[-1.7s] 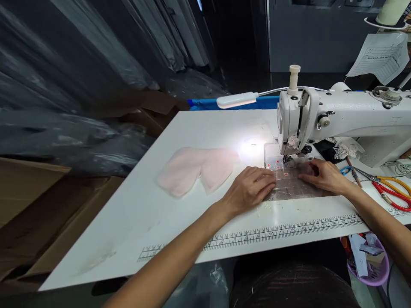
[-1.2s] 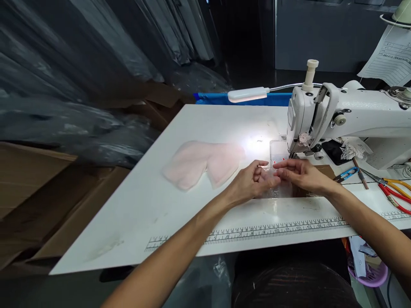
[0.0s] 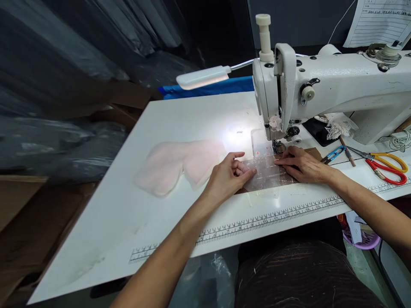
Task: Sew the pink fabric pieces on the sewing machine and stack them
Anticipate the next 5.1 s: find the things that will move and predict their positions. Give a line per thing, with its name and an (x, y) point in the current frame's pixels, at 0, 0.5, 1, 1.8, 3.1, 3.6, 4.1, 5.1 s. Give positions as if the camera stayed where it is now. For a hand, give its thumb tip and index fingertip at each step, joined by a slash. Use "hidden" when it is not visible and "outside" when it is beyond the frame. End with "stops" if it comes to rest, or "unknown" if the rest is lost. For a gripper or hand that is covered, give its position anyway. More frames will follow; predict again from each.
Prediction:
sheer pink fabric piece: (265, 170) (264, 171) (267, 169) (267, 162) (267, 159) (267, 157) (266, 151) (266, 151)
left hand: (257, 169)/(246, 155) (257, 169)/(246, 155) (262, 164)/(259, 160) (270, 161)/(272, 149) (271, 163)/(272, 158) (271, 167)/(273, 160) (271, 161)/(272, 153) (273, 167)/(273, 169)
right hand: (283, 166)/(272, 165) (287, 171)/(274, 173) (287, 174)/(274, 176) (283, 168)/(272, 164) (283, 168)/(272, 165) (282, 166)/(271, 160) (283, 165)/(272, 160) (286, 162)/(274, 157)

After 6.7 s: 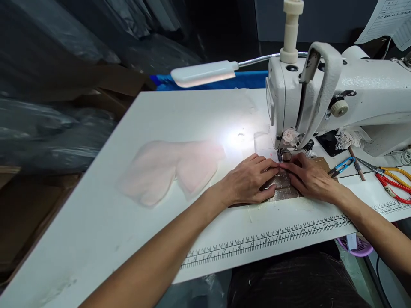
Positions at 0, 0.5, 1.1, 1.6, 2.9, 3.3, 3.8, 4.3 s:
sheer pink fabric piece: (267, 150) (267, 146) (264, 142) (263, 140) (253, 130) (244, 131) (241, 129) (246, 131)
left hand: (276, 183)/(279, 173) (275, 181)/(279, 166) (276, 178)/(278, 161) (275, 173)/(278, 153) (251, 121)/(246, 108) (239, 131)/(237, 134) (236, 118)/(233, 117) (154, 145)/(155, 146)
right hand: (289, 174)/(277, 166) (288, 174)/(278, 165) (298, 156)/(303, 165) (299, 160)/(293, 160) (297, 162)/(290, 158) (298, 162)/(290, 158) (298, 163)/(292, 162) (297, 164)/(291, 159)

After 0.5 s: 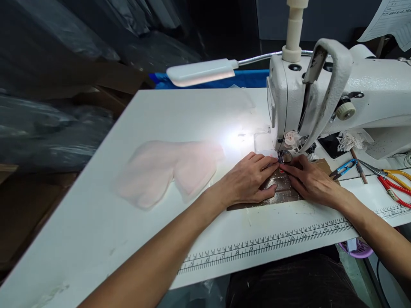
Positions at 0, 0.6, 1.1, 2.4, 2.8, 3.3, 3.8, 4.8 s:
sheer pink fabric piece: (267, 147) (265, 144) (264, 142) (255, 130) (246, 130) (244, 129) (248, 132) (248, 132)
sheer pink fabric piece: hidden hidden hidden hidden hidden hidden (167, 169) (268, 220)
left hand: (275, 183)/(280, 168) (276, 181)/(279, 162) (276, 176)/(279, 155) (252, 121)/(247, 108) (239, 132)/(237, 134) (236, 118)/(233, 117) (151, 146)/(152, 146) (265, 190)/(266, 182)
right hand: (289, 176)/(278, 167) (300, 158)/(304, 168) (301, 162)/(294, 162) (298, 164)/(290, 160) (299, 164)/(291, 160) (299, 165)/(293, 164) (298, 166)/(292, 160) (285, 213)/(271, 202)

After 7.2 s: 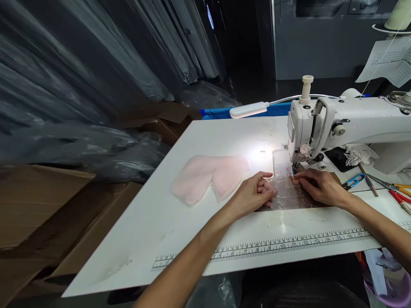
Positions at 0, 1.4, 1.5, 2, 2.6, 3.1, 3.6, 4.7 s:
sheer pink fabric piece: (286, 188) (287, 188) (287, 188) (288, 187) (290, 183) (289, 182) (289, 181) (287, 174)
left hand: (279, 191)/(274, 178) (284, 188)/(274, 176) (284, 188)/(274, 176) (283, 179)/(277, 174) (290, 178)/(294, 171) (290, 181)/(296, 170) (291, 182)/(294, 171) (292, 184)/(292, 185)
right hand: (299, 180)/(292, 178) (307, 185)/(293, 182) (308, 186)/(294, 185) (307, 194)/(294, 193) (304, 190)/(291, 184) (304, 190)/(291, 184) (305, 190)/(291, 185) (303, 189)/(290, 180)

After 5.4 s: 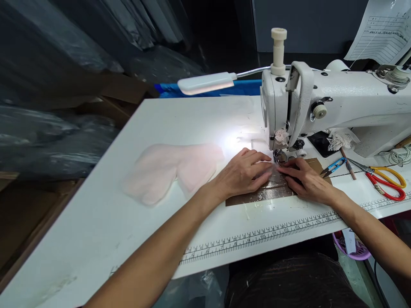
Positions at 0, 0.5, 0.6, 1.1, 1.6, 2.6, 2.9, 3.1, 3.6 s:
sheer pink fabric piece: (266, 159) (267, 159) (267, 159) (266, 157) (266, 156) (263, 150) (262, 147) (261, 146) (260, 145)
left hand: (270, 171)/(271, 168) (274, 179)/(275, 181) (274, 179)/(276, 181) (274, 176)/(273, 179) (275, 182)/(277, 181) (271, 180)/(276, 171) (270, 179)/(275, 166) (269, 179)/(276, 165) (271, 177)/(274, 161)
right hand: (286, 177)/(274, 169) (290, 167)/(283, 172) (289, 163)/(283, 168) (287, 169)/(276, 164) (286, 172)/(276, 168) (283, 172)/(275, 167) (282, 172)/(274, 164) (286, 169)/(278, 167) (289, 154)/(294, 162)

